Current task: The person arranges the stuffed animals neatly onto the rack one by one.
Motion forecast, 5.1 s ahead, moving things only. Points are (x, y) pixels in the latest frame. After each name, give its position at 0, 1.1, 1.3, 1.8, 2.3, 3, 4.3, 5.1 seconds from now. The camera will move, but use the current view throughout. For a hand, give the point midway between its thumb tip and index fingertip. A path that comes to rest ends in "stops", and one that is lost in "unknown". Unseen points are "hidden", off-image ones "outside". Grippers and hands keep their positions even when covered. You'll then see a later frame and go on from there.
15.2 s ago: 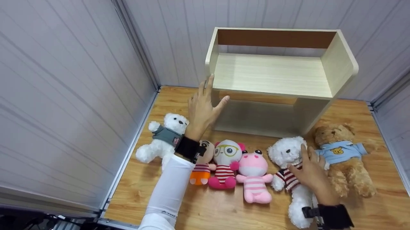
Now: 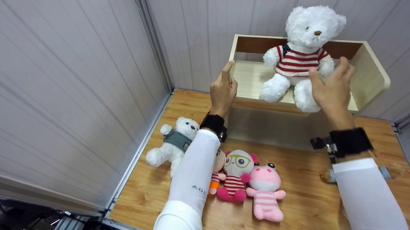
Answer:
pink and white plush with yellow glasses: (236, 176) (236, 176) (236, 176) (236, 176) (245, 175) (246, 175) (263, 89) (257, 64)
left hand: (229, 70) (229, 69) (229, 70) (226, 96) (239, 154) (245, 160) (255, 70) (251, 51)
right hand: (326, 61) (379, 71) stops

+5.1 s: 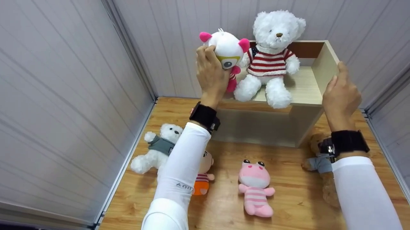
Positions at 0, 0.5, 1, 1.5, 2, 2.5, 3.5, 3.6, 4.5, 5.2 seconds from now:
left hand: (220, 54) (225, 57) (223, 56) (220, 60) (220, 65) (215, 106) (205, 154) (204, 154) (203, 155) (201, 156)

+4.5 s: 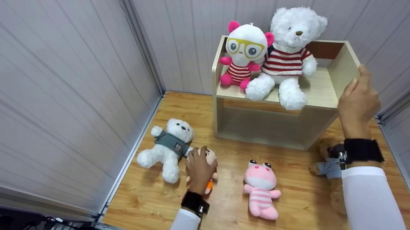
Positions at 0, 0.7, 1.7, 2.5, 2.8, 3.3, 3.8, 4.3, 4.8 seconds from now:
cartoon boy doll in orange shorts: (205, 169) (204, 170) (204, 173) (223, 166) (230, 155) (238, 133) (243, 117) (245, 111) hidden
left hand: (209, 152) (206, 153) (204, 155) (221, 146) (225, 135) (238, 122) (237, 106) (242, 97) unknown

